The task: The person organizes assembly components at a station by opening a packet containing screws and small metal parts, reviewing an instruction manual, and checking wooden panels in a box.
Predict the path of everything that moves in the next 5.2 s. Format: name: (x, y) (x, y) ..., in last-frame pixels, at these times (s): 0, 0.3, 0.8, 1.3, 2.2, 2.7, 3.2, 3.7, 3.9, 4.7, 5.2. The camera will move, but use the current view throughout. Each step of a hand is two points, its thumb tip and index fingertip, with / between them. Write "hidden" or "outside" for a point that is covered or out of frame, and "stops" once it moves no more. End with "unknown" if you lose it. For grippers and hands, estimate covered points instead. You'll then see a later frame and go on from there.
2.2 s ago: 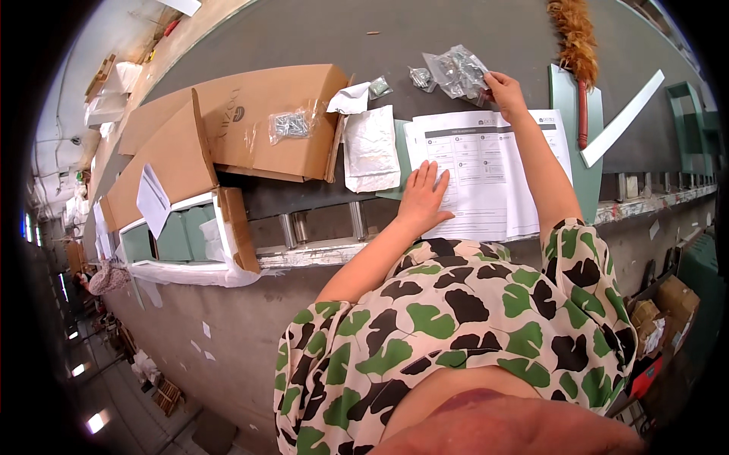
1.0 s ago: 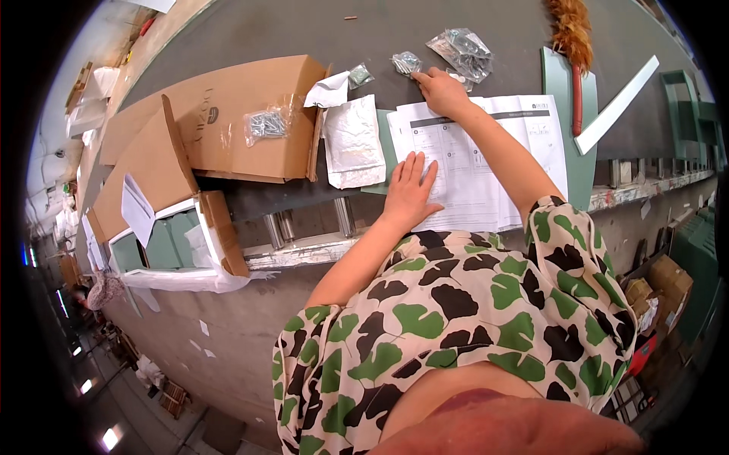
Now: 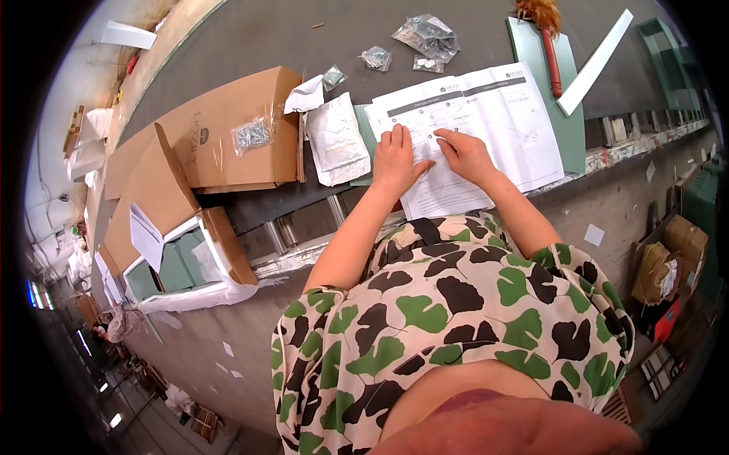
large clear bag of metal hardware: (428, 38) (428, 38) (428, 38) (428, 38) (428, 38) (428, 38) (428, 38) (428, 38) (428, 38) (459, 22) (471, 30)
small bag of wooden dowels: hidden hidden hidden hidden hidden hidden hidden hidden hidden (412, 38) (417, 23)
left hand: (429, 163)/(405, 129) (430, 165)/(406, 130) (430, 165)/(406, 131) (430, 165)/(406, 130) (428, 165)/(404, 130) (437, 160)/(426, 125) stops
right hand: (442, 144)/(438, 134) (428, 116)/(424, 106) (391, 61)/(387, 52) (410, 39)/(400, 39) (463, 151)/(463, 142) (463, 148)/(463, 141) (475, 121)/(473, 111) (467, 116)/(459, 104) (456, 86)/(456, 67) (455, 35)/(454, 17) (428, 29)/(428, 27)

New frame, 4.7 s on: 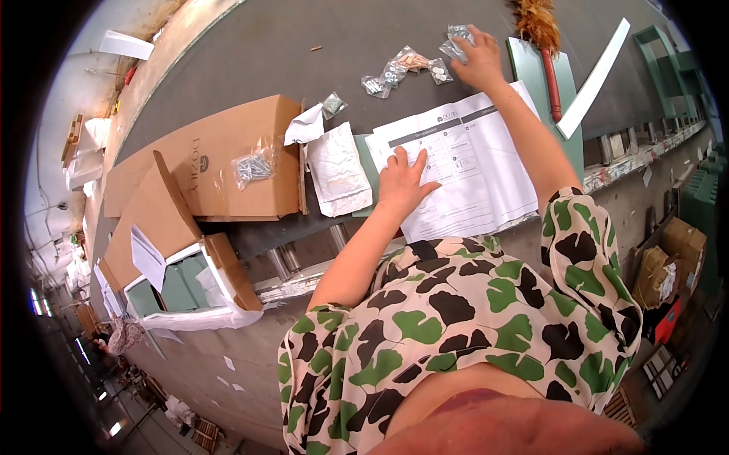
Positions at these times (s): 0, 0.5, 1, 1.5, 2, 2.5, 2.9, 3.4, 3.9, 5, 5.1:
large clear bag of metal hardware: (460, 44) (471, 56) stops
small bag of wooden dowels: (412, 60) (417, 45) (443, 91) (451, 149) (424, 193) (428, 191) (426, 188) (425, 199) (420, 182) stops
left hand: (434, 186)/(424, 153) (434, 185)/(424, 152) (419, 177)/(412, 146) (423, 173)/(421, 162) (423, 196)/(425, 185) (423, 200)/(422, 183) (421, 196)/(423, 183) (419, 189)/(425, 188) (415, 191)/(420, 182) (416, 198)/(414, 176) (414, 197)/(412, 176)
right hand: (456, 57)/(454, 38) (429, 52)/(428, 49) (450, 99)/(449, 94) (457, 161)/(456, 153) (436, 191)/(432, 187) (440, 184)/(434, 181) (440, 190)/(435, 179) (435, 187)/(430, 183) (439, 183)/(433, 180) (434, 197)/(433, 193) (435, 197)/(433, 192)

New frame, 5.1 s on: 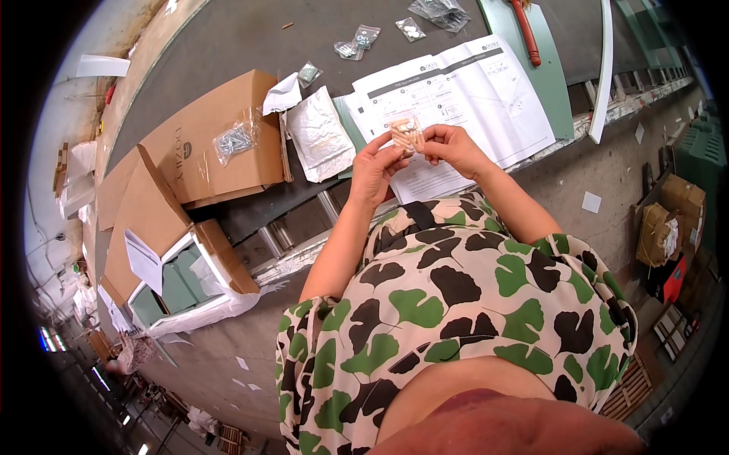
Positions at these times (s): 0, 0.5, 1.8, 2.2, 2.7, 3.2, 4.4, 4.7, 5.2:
small bag of wooden dowels: (406, 134) (405, 137) (404, 140) (405, 143) (406, 145) stops
left hand: (399, 150)/(395, 132) (398, 147)/(397, 133) (398, 143)/(403, 141) (396, 143)/(403, 145) (397, 144)/(404, 147) (403, 146)/(405, 148) (406, 148)/(408, 149) (407, 149)/(408, 148) (399, 144)/(401, 145)

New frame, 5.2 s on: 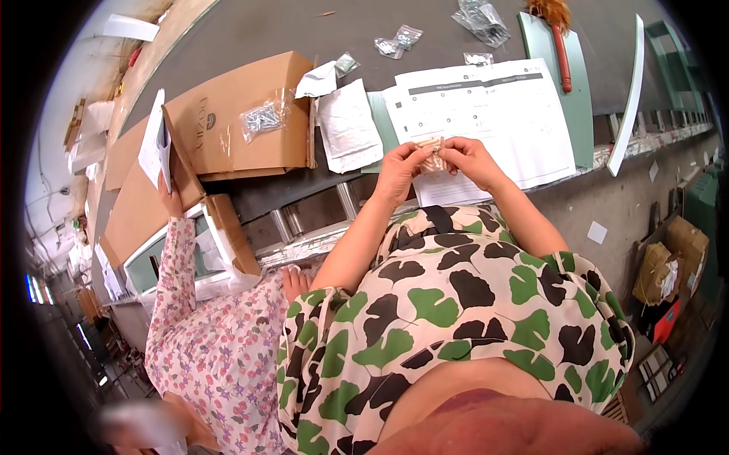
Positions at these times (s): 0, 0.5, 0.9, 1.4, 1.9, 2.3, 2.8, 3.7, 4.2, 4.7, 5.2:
small bag of wooden dowels: (432, 156) (416, 152) (416, 160) (415, 175) (433, 102) (394, 142) (406, 142) (440, 136) (435, 132) (441, 132) (436, 138)
left hand: (426, 148)/(428, 149) (407, 145)/(412, 141) (404, 149)/(413, 146) (409, 166)/(413, 157) (415, 146)/(410, 136) (390, 135)/(396, 131) (409, 144)/(411, 141) (436, 135)/(435, 139) (431, 130)/(436, 132) (433, 130)/(440, 134) (434, 148)/(437, 135)
right hand: (442, 152)/(438, 156) (428, 150)/(425, 153) (424, 154)/(426, 159) (417, 162)/(410, 159) (438, 92)/(433, 95) (399, 124)/(398, 124) (413, 134)/(410, 134) (443, 144)/(442, 134) (440, 142)/(443, 132) (439, 141)/(441, 136) (449, 150)/(441, 143)

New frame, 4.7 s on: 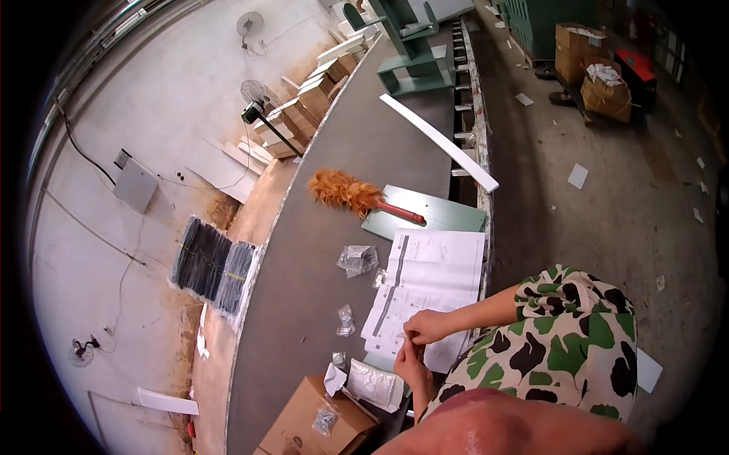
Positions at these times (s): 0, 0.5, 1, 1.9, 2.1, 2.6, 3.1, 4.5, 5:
small bag of wooden dowels: (410, 337) (409, 343) (415, 349) (411, 341) (410, 349) (412, 351) (410, 351) (413, 352) (417, 351)
left hand: (404, 342)/(412, 337) (414, 348)/(409, 341) (416, 350)/(414, 348) (404, 353)/(390, 353) (408, 352)/(411, 352) (410, 356)/(413, 353) (411, 356)/(411, 353) (416, 354)/(412, 350) (420, 356)/(413, 352)
right hand: (415, 342)/(414, 338) (420, 340)/(415, 341) (424, 345)/(421, 343) (419, 348)/(415, 340) (416, 352)/(413, 345) (418, 355)/(415, 349) (414, 353)/(415, 346) (417, 353)/(424, 350) (425, 352)/(428, 349)

